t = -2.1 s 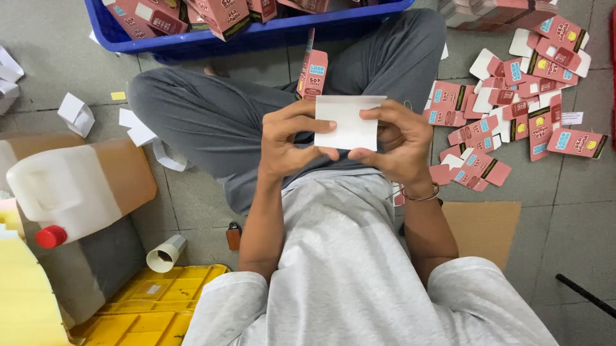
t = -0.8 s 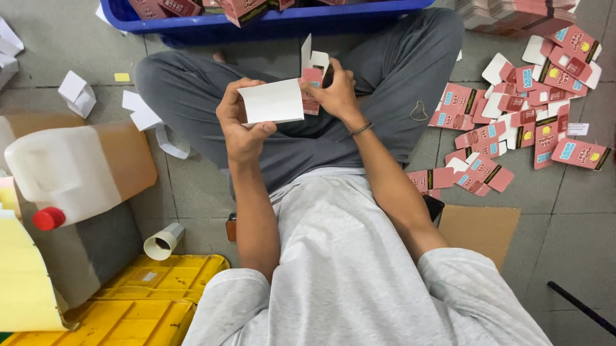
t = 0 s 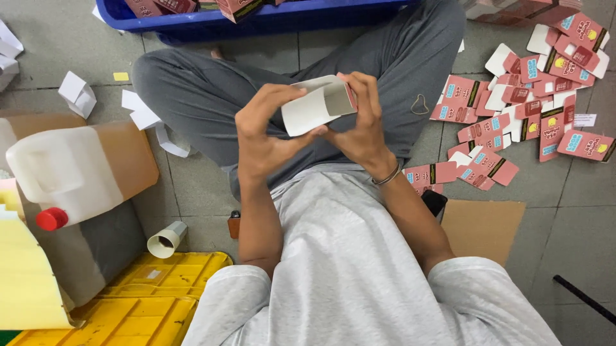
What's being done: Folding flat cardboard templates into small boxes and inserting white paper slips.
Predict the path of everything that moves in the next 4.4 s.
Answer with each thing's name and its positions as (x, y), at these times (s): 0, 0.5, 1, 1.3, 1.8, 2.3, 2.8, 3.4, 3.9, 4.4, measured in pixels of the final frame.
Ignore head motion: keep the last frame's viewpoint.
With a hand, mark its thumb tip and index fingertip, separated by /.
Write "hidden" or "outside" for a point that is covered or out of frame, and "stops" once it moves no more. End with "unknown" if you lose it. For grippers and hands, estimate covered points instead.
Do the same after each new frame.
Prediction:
pink cardboard box: (339, 97) (338, 111) (347, 111) (354, 113) (357, 112) (367, 113) (370, 111) (353, 69) hidden hidden
white paper slip: (310, 109) (333, 127) (348, 123) (357, 121) (356, 116) (364, 121) (367, 115) hidden hidden hidden
left hand: (325, 122)/(306, 88) (349, 128)/(336, 106) (361, 121)/(361, 95) (366, 131)/(363, 101) (357, 125)/(361, 123) (375, 137)/(366, 128) (379, 144)/(373, 125) (346, 117)/(329, 60) outside (351, 52)/(347, 40)
right hand: (309, 123)/(339, 74) (335, 141)/(351, 84) (347, 150)/(360, 88) (360, 151)/(369, 87) (323, 138)/(377, 88) (331, 130)/(381, 96) (339, 133)/(385, 88) (370, 128)/(394, 57) (417, 90)/(459, 69) (467, 90)/(467, 94)

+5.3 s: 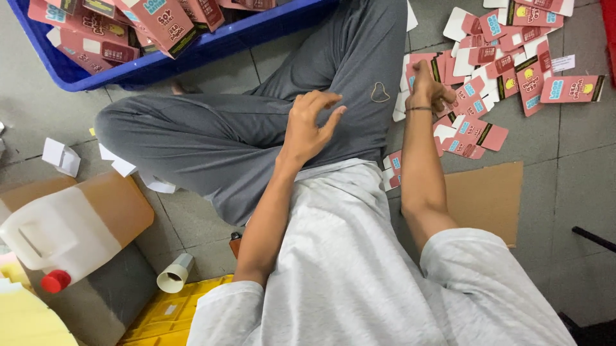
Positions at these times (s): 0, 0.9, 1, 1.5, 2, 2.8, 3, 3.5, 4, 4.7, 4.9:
pink cardboard box: (425, 74) (444, 96) (449, 82) (321, 127) (322, 134) (327, 144) (320, 155) (277, 133) (269, 139) (273, 168) (272, 173)
left hand: (342, 111)/(340, 99) (346, 112)/(345, 100) (348, 115)/(346, 100) (347, 168)/(328, 70) (332, 181)/(331, 93) (320, 177)/(304, 98) (320, 175)/(311, 86) (307, 135)/(301, 107) (299, 129)/(262, 85) (293, 141)/(286, 118) (294, 142)/(254, 116)
right hand: (418, 66)/(442, 90) (428, 100)/(463, 92) (432, 104)/(479, 70) (325, 167)/(372, 90) (316, 173)/(353, 103) (350, 182)/(363, 84) (366, 174)/(334, 95) (336, 120)/(333, 98) (308, 138)/(330, 75) (305, 164)/(318, 116) (307, 168)/(326, 117)

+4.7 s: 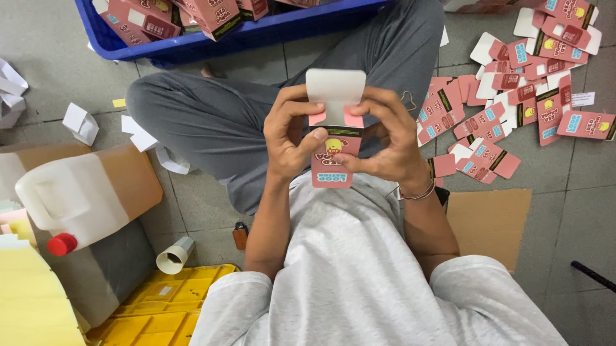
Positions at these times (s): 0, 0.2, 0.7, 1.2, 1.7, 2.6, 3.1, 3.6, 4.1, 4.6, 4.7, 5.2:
pink cardboard box: (335, 139) (334, 144) (333, 142) (334, 142) (339, 149) (345, 147) (343, 146) (340, 146) (358, 119) (376, 107) (378, 109) (386, 108)
white paper slip: hidden hidden hidden hidden hidden hidden hidden hidden hidden (445, 33) (444, 32) (468, 34)
left hand: (325, 131)/(321, 108) (327, 131)/(293, 100) (337, 135)/(327, 121) (330, 117)/(330, 108) (344, 130)/(345, 114) (339, 127)/(332, 115) (346, 129)/(335, 121) (323, 139)/(331, 94) (340, 153)/(338, 113) (362, 133)/(361, 103) (366, 133)/(365, 105) (370, 126)/(370, 102)
right hand: (333, 156)/(352, 109) (334, 160)/(361, 111) (333, 153)/(348, 115) (330, 151)/(345, 105) (336, 151)/(353, 114) (337, 143)/(346, 107) (337, 133)/(349, 111) (349, 116)/(357, 98) (376, 101)/(363, 90) (448, 32)/(451, 27) (447, 37)/(449, 26) (467, 50)/(477, 44)

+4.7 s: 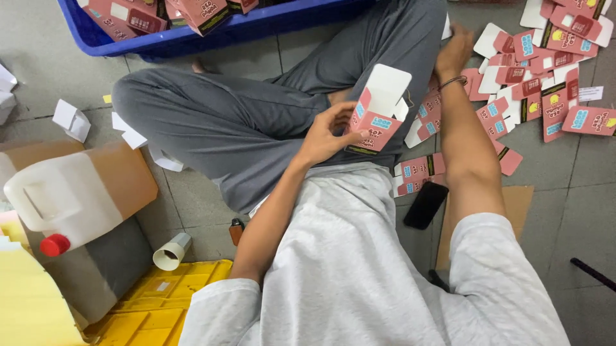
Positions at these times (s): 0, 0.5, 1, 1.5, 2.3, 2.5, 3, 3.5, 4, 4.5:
white paper slip: (447, 28) (471, 31) (464, 55) (354, 118) (344, 138) (345, 142) (348, 123) (342, 133) (344, 132) (308, 123)
left hand: (364, 137)/(363, 108) (369, 130)/(369, 105) (360, 101)/(356, 81) (339, 118)/(338, 85) (326, 123)/(333, 124) (326, 128)/(335, 127) (338, 169)/(334, 132) (331, 155)/(329, 145) (336, 160)/(320, 109) (306, 152)/(291, 99)
right hand: (449, 32)/(452, 22) (470, 47)/(480, 41) (461, 86)/(470, 64) (372, 129)/(370, 122) (368, 118)/(367, 117) (366, 120)/(367, 121) (372, 116)/(395, 93) (354, 157)/(361, 139) (375, 169)/(418, 96) (366, 120)/(406, 101)

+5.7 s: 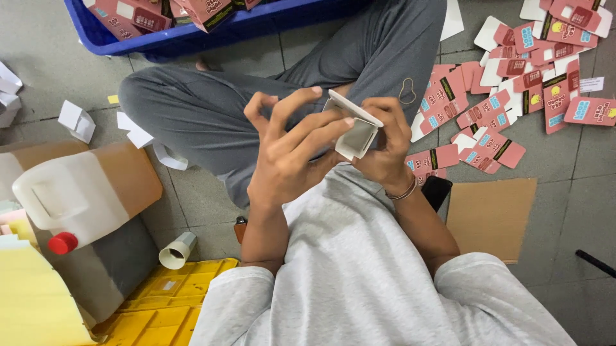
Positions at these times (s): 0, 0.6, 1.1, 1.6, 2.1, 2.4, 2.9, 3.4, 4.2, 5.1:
pink cardboard box: (356, 128) (356, 122) (301, 83) hidden hidden hidden hidden hidden hidden hidden
pink cardboard box: (484, 110) (484, 110) (484, 110) (484, 110) (484, 110) (484, 110) (513, 104) (510, 105) outside (373, 94)
left hand: (359, 145)/(355, 119) (354, 171)/(341, 138) (304, 134)/(279, 84) outside (291, 35)/(291, 32) (323, 74)/(324, 72) (392, 105)/(392, 98) (391, 124)/(393, 113) (401, 141)/(403, 74) (358, 141)/(340, 75)
right hand: (330, 150)/(358, 110) (324, 142)/(357, 108) (340, 138)/(358, 67) (353, 113)/(368, 78) (456, 93)/(463, 89) (468, 96)/(489, 104) (479, 102)/(502, 113) (477, 103)/(521, 112) (407, 109)/(513, 58) (396, 78)/(367, 75)

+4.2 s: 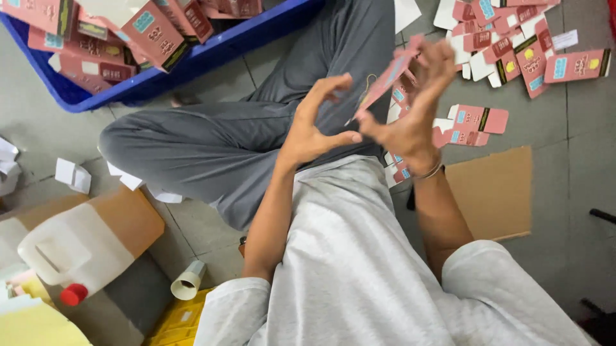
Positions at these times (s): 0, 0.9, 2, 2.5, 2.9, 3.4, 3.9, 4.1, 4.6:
pink cardboard box: (387, 82) (246, 134) (222, 151) (198, 184) (214, 200) (208, 207) (213, 200) stops
left hand: (361, 142)/(347, 79) (318, 151)/(281, 94) (270, 137)/(204, 115) (290, 158)/(252, 140) (278, 176)/(267, 155) (270, 164)/(260, 145) (266, 153)/(266, 141) (259, 146)/(265, 136) (274, 156)/(273, 143)
right hand: (360, 111)/(443, 46) (344, 83)/(316, 86) (326, 169)/(320, 97) (280, 175)/(279, 123) (290, 174)/(295, 137) (299, 175)/(308, 114) (283, 166)/(286, 134) (284, 169)/(287, 130) (286, 161)/(293, 132)

